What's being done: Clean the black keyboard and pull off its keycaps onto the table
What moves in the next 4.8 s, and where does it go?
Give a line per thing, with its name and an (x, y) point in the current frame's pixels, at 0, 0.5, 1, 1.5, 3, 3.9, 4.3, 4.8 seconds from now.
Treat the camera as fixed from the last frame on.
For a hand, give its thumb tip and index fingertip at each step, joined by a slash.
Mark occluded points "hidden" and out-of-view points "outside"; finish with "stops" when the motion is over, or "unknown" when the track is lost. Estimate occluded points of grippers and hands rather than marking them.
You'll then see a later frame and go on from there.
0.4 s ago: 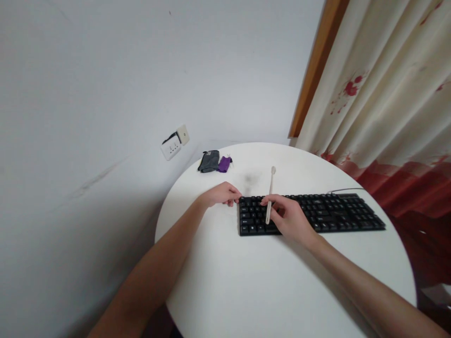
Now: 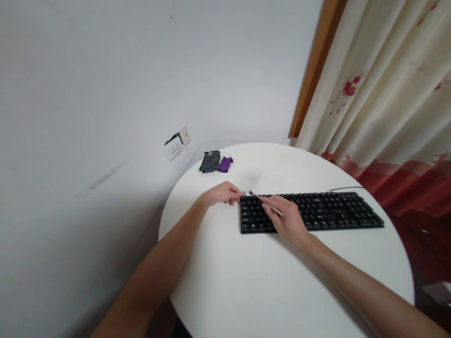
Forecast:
beige toothbrush: (266, 204) (256, 215) (250, 224) (265, 225) (281, 229) (264, 208) (267, 218) (276, 220)
right hand: (266, 207)/(257, 201) (253, 216)/(249, 216) (251, 230)/(248, 228) (268, 232)/(261, 234) (275, 227)/(288, 239) (255, 213)/(255, 211) (261, 217)/(268, 229) (270, 218)/(283, 232)

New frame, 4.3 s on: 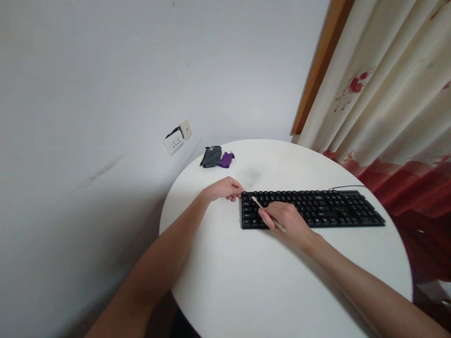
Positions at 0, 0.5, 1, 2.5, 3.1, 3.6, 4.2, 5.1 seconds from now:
beige toothbrush: (268, 214) (278, 217) (289, 225) (269, 209) (281, 214) (290, 220) (292, 222) (279, 206)
right hand: (262, 213)/(268, 225) (271, 214)/(284, 228) (279, 224)/(298, 235) (262, 209)/(267, 220) (274, 215)/(280, 226) (281, 220)/(295, 232) (283, 221)/(298, 234) (271, 203)/(278, 217)

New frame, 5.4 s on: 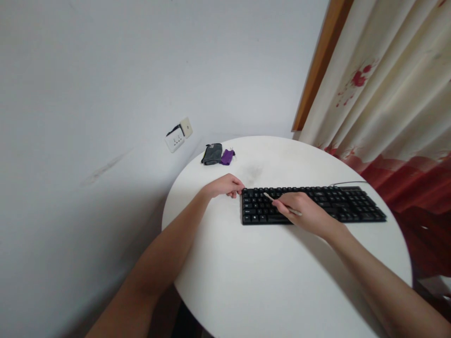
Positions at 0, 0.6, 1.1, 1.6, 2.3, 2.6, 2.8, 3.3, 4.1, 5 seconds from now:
beige toothbrush: (282, 205) (291, 208) (298, 212) (295, 193) (284, 203) (291, 204) (295, 206) (302, 210) (292, 194) (302, 201)
right hand: (275, 204)/(285, 216) (285, 208)/(296, 221) (290, 211)/(297, 224) (290, 189)/(290, 202) (276, 200)/(287, 214) (282, 203)/(295, 216) (286, 203)/(298, 217) (292, 206)/(300, 220) (285, 189)/(295, 204) (295, 197)/(300, 210)

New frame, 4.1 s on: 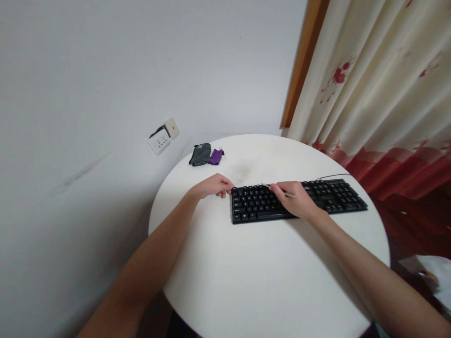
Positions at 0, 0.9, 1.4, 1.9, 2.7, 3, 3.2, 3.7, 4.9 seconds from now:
beige toothbrush: (279, 191) (289, 197) (295, 203) (298, 190) (286, 194) (292, 195) (295, 200) (301, 203) (294, 189)
right hand: (273, 186)/(283, 200) (282, 193)/(287, 206) (285, 197)/(288, 211) (292, 183)/(290, 198) (278, 186)/(286, 203) (282, 190)/(290, 204) (286, 194)/(296, 209) (291, 196)/(298, 212) (285, 182)/(291, 198)

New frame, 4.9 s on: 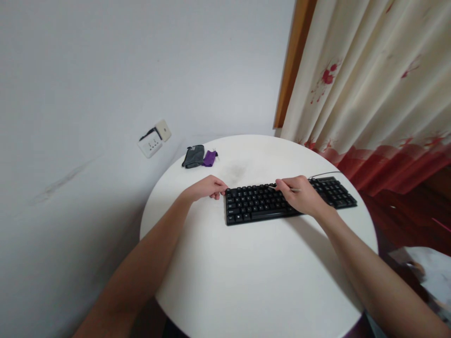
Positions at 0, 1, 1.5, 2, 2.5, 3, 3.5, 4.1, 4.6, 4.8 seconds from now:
beige toothbrush: (285, 189) (298, 200) (291, 179) (289, 185) (287, 190) (299, 197) (301, 184) (294, 189) (306, 195) (307, 196)
right hand: (276, 182)/(283, 198) (286, 193)/(293, 209) (286, 171)/(287, 188) unknown

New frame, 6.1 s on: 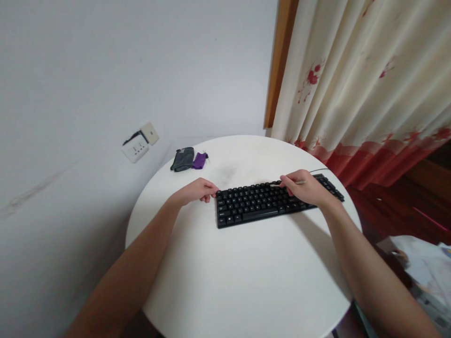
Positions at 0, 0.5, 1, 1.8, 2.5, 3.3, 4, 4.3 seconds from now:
beige toothbrush: (287, 184) (292, 186) (298, 190) (305, 194) (290, 179) (301, 184) (306, 209) (315, 220)
right hand: (281, 178)/(283, 191) (285, 181)/(288, 194) (289, 183)/(293, 197) (296, 183)/(300, 199) (284, 167)/(282, 182) (294, 173)/(294, 190) (304, 199)/(300, 216) (311, 210)/(308, 225)

